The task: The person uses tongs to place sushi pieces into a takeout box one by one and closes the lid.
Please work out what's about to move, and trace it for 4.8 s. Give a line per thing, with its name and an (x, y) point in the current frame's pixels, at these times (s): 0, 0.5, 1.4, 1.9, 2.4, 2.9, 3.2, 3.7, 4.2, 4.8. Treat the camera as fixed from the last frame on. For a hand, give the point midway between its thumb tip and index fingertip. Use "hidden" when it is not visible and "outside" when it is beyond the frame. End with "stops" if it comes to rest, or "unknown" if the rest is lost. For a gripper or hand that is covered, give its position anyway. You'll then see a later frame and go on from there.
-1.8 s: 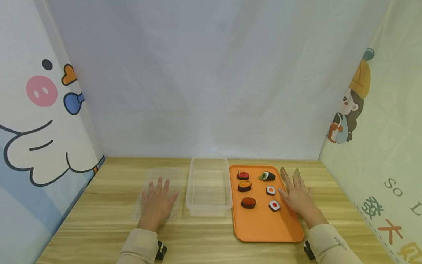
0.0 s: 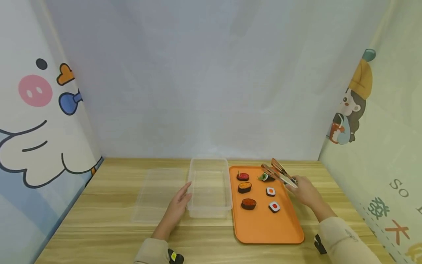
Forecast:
metal tongs: (288, 180) (266, 178) (263, 170) (237, 163) (225, 167) (234, 165) (253, 164) (269, 176) (268, 184) (270, 179)
red-topped sushi with green sprig: (243, 177) (243, 177) (241, 167) (216, 164) (203, 169) (203, 174) stops
right hand: (282, 179) (261, 177) (257, 168) (235, 162) (221, 165) (229, 163) (246, 163) (263, 173) (262, 182) (264, 178)

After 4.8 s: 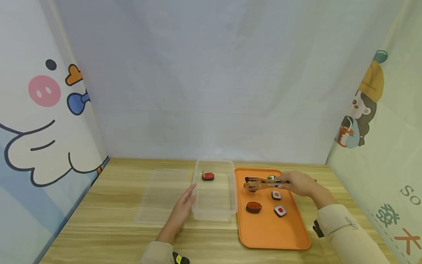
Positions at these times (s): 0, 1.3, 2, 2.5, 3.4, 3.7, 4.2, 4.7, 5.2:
metal tongs: (276, 183) (231, 176) (262, 174) (279, 187) (284, 207) (285, 207) (280, 190) (251, 186) (237, 187)
orange-topped oval sushi: (251, 186) (210, 184) stops
red roe oval sushi: (254, 208) (254, 208) (254, 208) (254, 208) (254, 207) (253, 207) (247, 189) (221, 187) (208, 190)
right hand: (270, 181) (227, 173) (254, 172) (272, 184) (278, 202) (277, 202) (273, 188) (248, 183) (234, 185)

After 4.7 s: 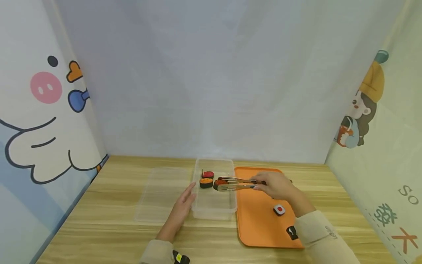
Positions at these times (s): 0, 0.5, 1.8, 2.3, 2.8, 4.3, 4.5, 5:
metal tongs: (251, 184) (236, 185) (280, 175) (300, 178) (301, 180) (251, 162) stops
red roe oval sushi: (221, 185) (208, 188) (207, 196) stops
cone hand roll sushi: (273, 179) (273, 179) (273, 179) (273, 179) (273, 178) (226, 164) (224, 167) (224, 176)
right hand: (247, 181) (233, 183) (272, 173) (290, 177) (291, 178) (247, 161) (243, 163) (242, 163)

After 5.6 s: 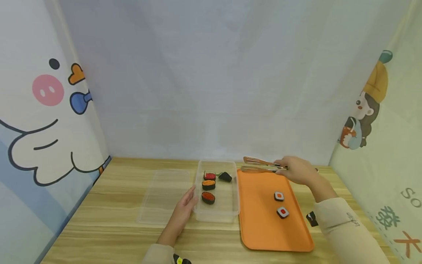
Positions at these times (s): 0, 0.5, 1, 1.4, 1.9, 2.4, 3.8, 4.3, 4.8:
metal tongs: (276, 167) (304, 187) (311, 197) (308, 197) (301, 188) (276, 177) (282, 177) (304, 195) (315, 212)
maki roll with orange center: (279, 196) (279, 196) (279, 196) (277, 196) (269, 186) (245, 176) (215, 193) stops
right hand: (268, 166) (294, 185) (302, 195) (299, 195) (292, 186) (270, 175) (275, 176) (296, 193) (304, 209)

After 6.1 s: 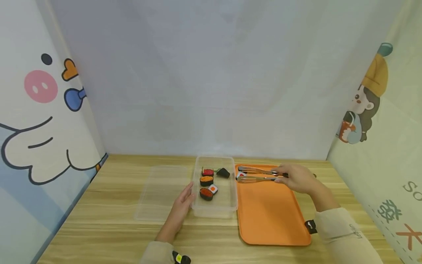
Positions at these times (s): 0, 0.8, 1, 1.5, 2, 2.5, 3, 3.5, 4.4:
metal tongs: (274, 175) (255, 170) (255, 170) (271, 171) (287, 180) (308, 187) (312, 189) (311, 192) (308, 194)
maki roll with red center: (242, 177) (227, 173) (226, 173) (225, 182) stops
right hand: (267, 173) (250, 168) (249, 168) (264, 169) (280, 179) (300, 184) (303, 187) (303, 188) (298, 183)

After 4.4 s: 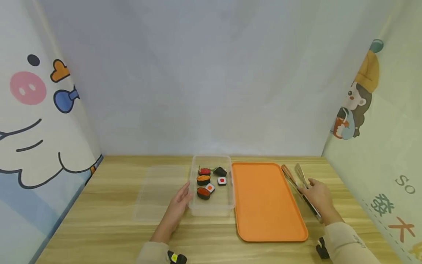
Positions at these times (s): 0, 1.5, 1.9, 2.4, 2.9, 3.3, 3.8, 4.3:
clear plastic lid: (161, 194) (161, 194) (161, 194) (162, 194) (160, 195) (154, 196) (146, 195) (154, 185)
left hand: (189, 183) (138, 190) (139, 193) (140, 195) (137, 197) (132, 200) (124, 197) (133, 186)
right hand: (294, 180) (176, 185) (165, 196) (167, 199) (171, 198) (171, 199) (165, 196) (177, 181)

